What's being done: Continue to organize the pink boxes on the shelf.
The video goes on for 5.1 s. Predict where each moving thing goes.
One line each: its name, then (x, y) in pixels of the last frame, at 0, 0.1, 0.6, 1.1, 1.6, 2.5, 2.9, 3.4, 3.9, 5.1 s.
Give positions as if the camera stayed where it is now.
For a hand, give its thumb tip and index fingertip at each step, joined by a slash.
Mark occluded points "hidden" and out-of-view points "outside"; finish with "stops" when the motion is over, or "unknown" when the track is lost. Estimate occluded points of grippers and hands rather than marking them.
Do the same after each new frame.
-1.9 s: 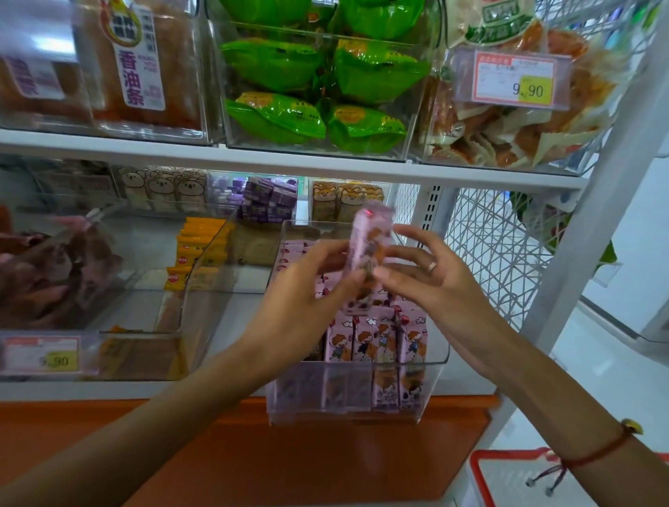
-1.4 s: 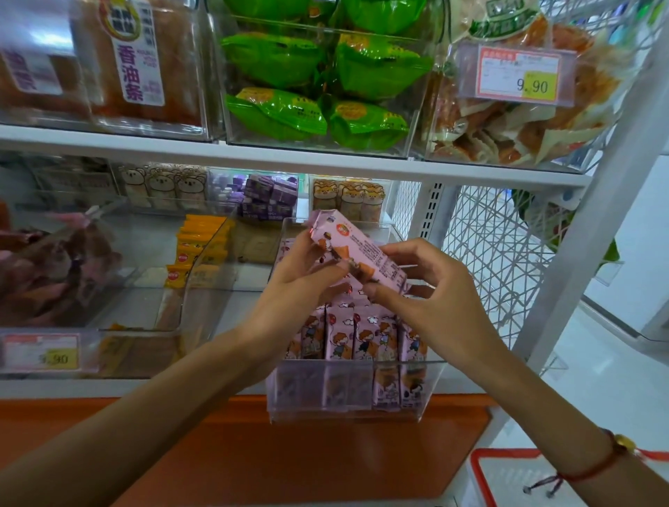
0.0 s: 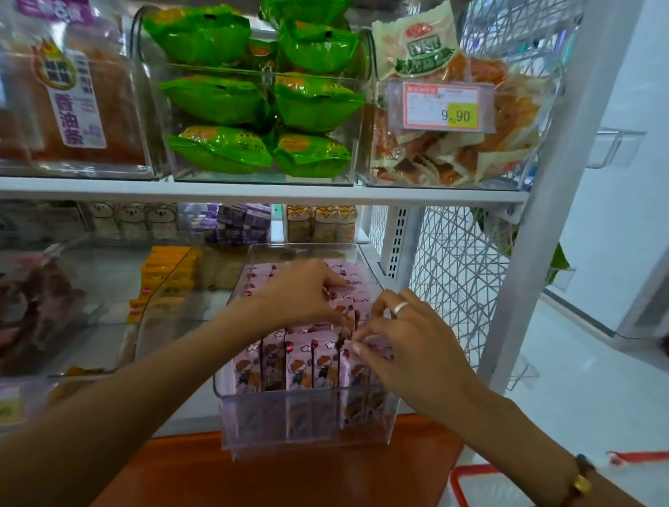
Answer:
pink cartoon snack pack: (353, 369) (353, 369) (353, 369) (341, 313) (298, 294) (319, 315) (319, 310) (315, 300) (380, 292) (350, 365)
left hand: (353, 319)/(353, 281) (349, 332)/(354, 298) (362, 328)/(362, 310) (329, 268)/(335, 269) (275, 251)/(283, 243) (315, 293)/(328, 312) (314, 307)/(326, 296) (313, 319)/(310, 275) (324, 301)/(343, 298) (342, 350)/(343, 340)
right hand: (344, 343)/(350, 337) (347, 339)/(351, 333) (371, 319)/(369, 305) (367, 314)/(363, 303) (299, 299)/(290, 290) (329, 279)/(322, 276) (340, 270)/(346, 274) (336, 312)/(352, 283) (388, 263)/(393, 249) (380, 318)/(376, 286)

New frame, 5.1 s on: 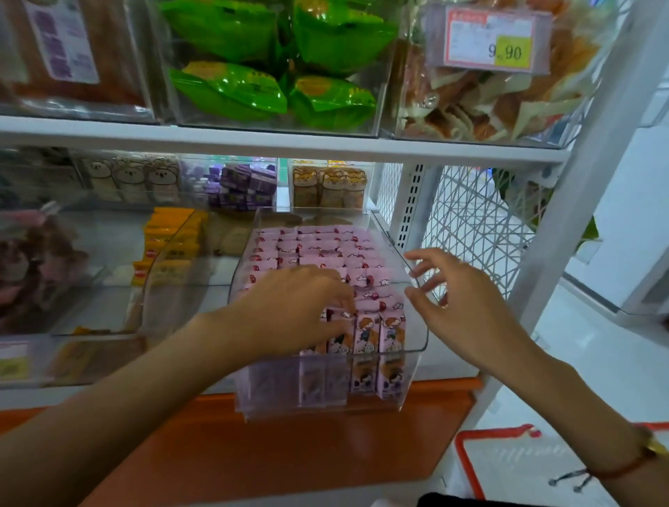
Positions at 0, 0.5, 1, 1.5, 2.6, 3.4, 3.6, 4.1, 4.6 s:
pink cartoon snack pack: hidden hidden (359, 208) (334, 235) (358, 256) (333, 250) (311, 222) (323, 248) (339, 225)
left hand: (358, 317)/(359, 307) (361, 212)/(362, 206) (356, 183)/(352, 185) (310, 194)/(312, 190) (343, 269)/(359, 266) (337, 276)/(334, 239) (331, 251)/(320, 236) (296, 229)/(305, 214) (319, 236)/(313, 214)
right hand: (400, 285)/(395, 252) (401, 284)/(400, 262) (396, 271)/(396, 258) (309, 253)/(325, 209) (371, 226)/(367, 232) (340, 267)/(341, 213) (312, 299)/(351, 202) (347, 262)/(352, 224) (407, 218)/(394, 212)

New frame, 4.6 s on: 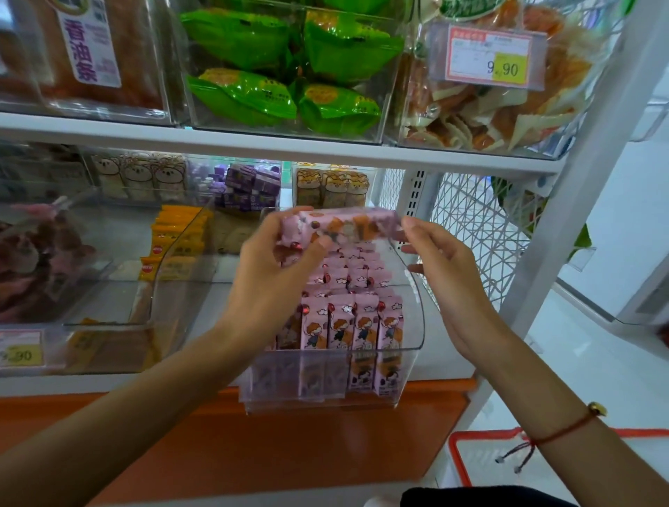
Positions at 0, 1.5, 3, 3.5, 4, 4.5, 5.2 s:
pink cartoon snack pack: (342, 227) (364, 241) hidden hidden hidden hidden hidden
pink cartoon snack pack: hidden hidden (345, 246) (347, 260) (343, 259) (326, 244) (356, 241)
left hand: (324, 236)/(318, 216) (371, 241)/(364, 236) (341, 267)/(334, 232) (344, 258)/(360, 261) (337, 270)/(361, 245) (333, 255)/(319, 241) (324, 244)/(326, 231)
right hand: (407, 222)/(394, 216) (402, 270)/(400, 263) (359, 233)/(346, 220) (352, 237)/(348, 229) (322, 258)/(341, 217) (311, 293)/(331, 222) (382, 245)/(382, 229)

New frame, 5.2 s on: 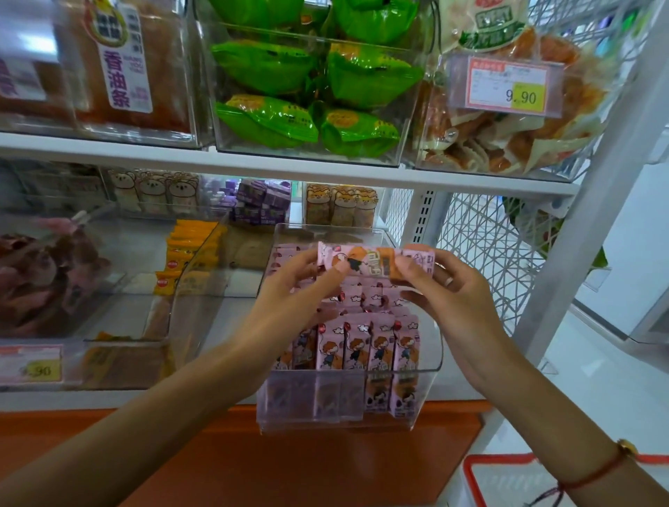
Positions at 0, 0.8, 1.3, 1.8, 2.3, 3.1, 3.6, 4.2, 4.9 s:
pink cartoon snack pack: (375, 261) (364, 238) (369, 232) (418, 226) (378, 243) hidden hidden hidden hidden
pink cartoon snack pack: hidden hidden hidden hidden hidden hidden (355, 234) (352, 260) (359, 279)
left hand: (345, 265)/(344, 251) (367, 234)/(357, 221) (370, 226)/(368, 219) (372, 245)/(376, 239) (365, 260)/(375, 257) (386, 265)/(376, 266) (336, 206)/(339, 207) (363, 292)/(349, 251) (357, 289)/(369, 286)
right hand: (402, 267)/(399, 250) (414, 288)/(414, 271) (389, 251)/(399, 208) (409, 226)/(441, 204) (371, 250)/(373, 227) (414, 287)/(404, 268) (401, 256)/(405, 231) (344, 261)/(348, 251) (373, 253)/(369, 249)

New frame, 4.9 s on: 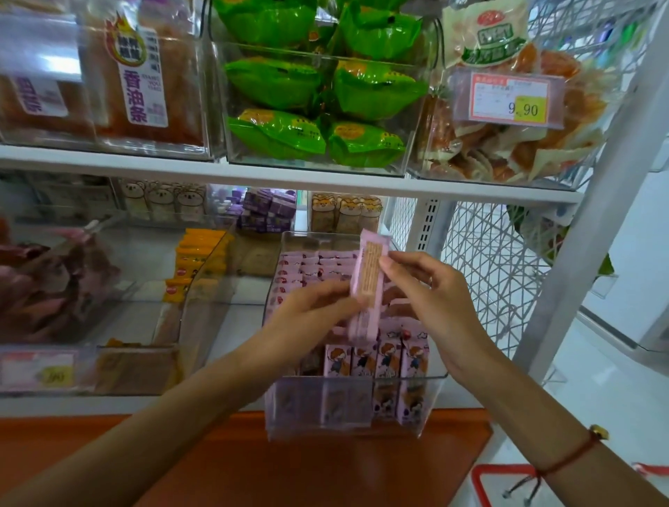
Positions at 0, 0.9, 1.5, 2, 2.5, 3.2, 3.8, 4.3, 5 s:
pink cartoon snack pack: (367, 286) (371, 273) (328, 264) (357, 234) (377, 253) hidden hidden hidden hidden
pink cartoon snack pack: hidden hidden hidden hidden hidden hidden (389, 274) (363, 270) (362, 269)
left hand: (365, 296)/(377, 293) (377, 293)/(361, 248) (345, 267)/(328, 248) (355, 229)/(334, 220) (392, 252)/(386, 241) (396, 271)/(388, 274) (402, 261)/(401, 262) (363, 242)/(359, 233) (357, 292)/(357, 252)
right hand: (380, 261)/(376, 257) (382, 258)/(384, 248) (357, 291)/(358, 268) (422, 296)/(428, 274) (422, 294)/(419, 281) (428, 305)/(430, 300) (426, 299)/(428, 288) (353, 281)/(360, 242) (367, 269)/(361, 252)

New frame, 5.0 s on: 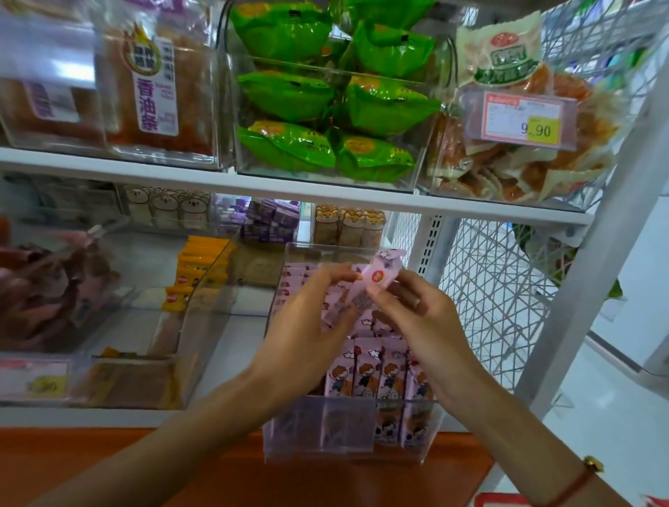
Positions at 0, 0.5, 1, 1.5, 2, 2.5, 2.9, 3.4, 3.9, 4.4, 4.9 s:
pink cartoon snack pack: (369, 284) (369, 306) (366, 278) (379, 296) (374, 265) (376, 278) (391, 273) (388, 292) hidden hidden hidden
pink cartoon snack pack: hidden hidden hidden hidden hidden hidden hidden hidden hidden (421, 298) (368, 277)
left hand: (363, 308)/(363, 267) (366, 299)/(383, 323) (377, 304)/(365, 269) (369, 285)/(376, 314) (361, 303)/(356, 268) (380, 286)/(369, 253) (389, 269)/(383, 236) (401, 303)/(391, 298) (415, 318)/(406, 313) (428, 265)/(428, 263) (379, 315)/(363, 275)
right hand: (374, 285)/(368, 267) (373, 281)/(370, 283) (392, 260)/(365, 259) (405, 269)/(382, 287) (392, 286)/(387, 248) (415, 293)/(409, 276) (438, 318)/(432, 306) (437, 319)/(424, 305) (433, 322)/(425, 304) (423, 292)/(431, 259) (358, 272)/(371, 263)

